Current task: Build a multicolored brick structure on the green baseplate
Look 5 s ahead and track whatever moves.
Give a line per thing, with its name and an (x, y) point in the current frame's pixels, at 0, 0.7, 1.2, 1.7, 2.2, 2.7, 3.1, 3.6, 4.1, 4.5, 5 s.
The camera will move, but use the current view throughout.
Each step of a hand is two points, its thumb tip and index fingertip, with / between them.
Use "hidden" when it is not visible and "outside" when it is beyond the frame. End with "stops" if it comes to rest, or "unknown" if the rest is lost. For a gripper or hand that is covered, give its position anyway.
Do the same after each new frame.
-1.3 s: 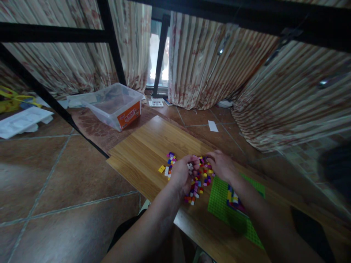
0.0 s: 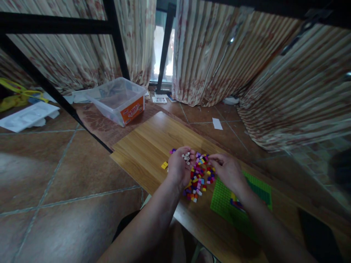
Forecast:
left hand: (189, 150)/(190, 150) (186, 148)/(186, 148) (183, 148)/(185, 149) (187, 150)/(187, 152) (201, 156)/(199, 164) (193, 153)/(194, 154) (201, 155)/(201, 164) (219, 174)/(214, 183) (201, 161)/(199, 167) (198, 163)/(197, 168) (211, 176)/(201, 183)
right hand: (209, 160)/(205, 160) (200, 157)/(201, 159) (197, 153)/(192, 153) (197, 164)/(196, 166) (204, 160)/(202, 163) (214, 179)/(208, 179) (202, 191)/(199, 194) (217, 177)/(213, 180) (206, 203)/(202, 201) (200, 200)/(196, 200) (209, 195)/(204, 195)

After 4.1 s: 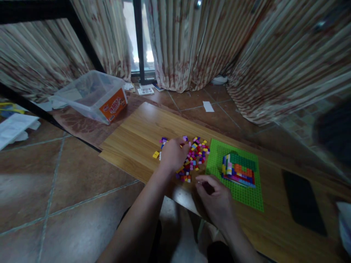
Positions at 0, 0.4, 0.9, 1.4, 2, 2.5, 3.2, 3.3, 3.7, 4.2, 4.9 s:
handful of small white bricks: hidden hidden hidden hidden hidden (171, 146) (178, 148) (190, 154) (218, 168) (222, 169) (226, 171)
small white brick: hidden hidden hidden hidden hidden hidden (211, 168) (252, 166) (261, 172) (254, 170) (256, 170)
left hand: (189, 145)/(188, 151) (186, 147)/(187, 152) (199, 156)/(191, 165) (198, 155)/(194, 164) (193, 140)/(194, 151) (174, 134)/(177, 138) (183, 137)/(186, 140) (195, 143)/(198, 146) (226, 157)/(227, 162) (231, 160)/(231, 163) (233, 162)/(236, 165)
right hand: (198, 182)/(195, 181) (193, 180)/(189, 181) (200, 174)/(196, 176) (204, 166)/(202, 167) (191, 154)/(187, 148) (190, 174)/(183, 175) (215, 169)/(212, 167) (253, 170)/(250, 163) (264, 175)/(257, 172) (255, 171)/(252, 169) (258, 170)/(258, 169)

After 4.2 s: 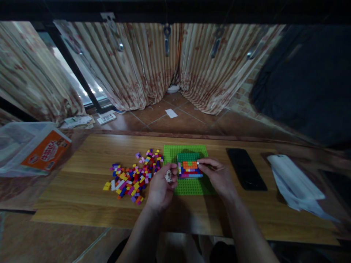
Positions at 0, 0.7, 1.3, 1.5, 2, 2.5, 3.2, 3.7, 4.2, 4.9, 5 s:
handful of small white bricks: (168, 176) (171, 176) (181, 179) (183, 180) (173, 181) (172, 182) (170, 182) (169, 182) (175, 181) (171, 181) (169, 182)
small white brick: hidden hidden hidden hidden (211, 166) (199, 167) (200, 165) (200, 165) hidden hidden hidden
left hand: (173, 164)/(174, 167) (175, 165)/(178, 167) (166, 164)/(182, 162) (166, 164)/(183, 163) (164, 166)/(175, 167) (166, 166)/(174, 168) (165, 166)/(172, 169) (164, 167)/(171, 169) (164, 166)/(177, 165) (162, 166)/(173, 166) (163, 167)/(172, 167)
right hand: (198, 164)/(198, 162) (198, 163)/(200, 161) (198, 172)/(196, 169) (190, 180)/(187, 175) (211, 166)/(208, 163) (200, 166)/(199, 165) (200, 164)/(201, 161) (197, 163)/(200, 160) (198, 166)/(198, 163) (197, 169)/(197, 167) (203, 166)/(205, 165)

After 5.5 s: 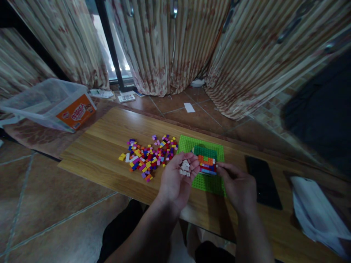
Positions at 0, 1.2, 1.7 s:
right hand: (217, 166)/(215, 165) (215, 162)/(218, 157) (215, 162)/(218, 157)

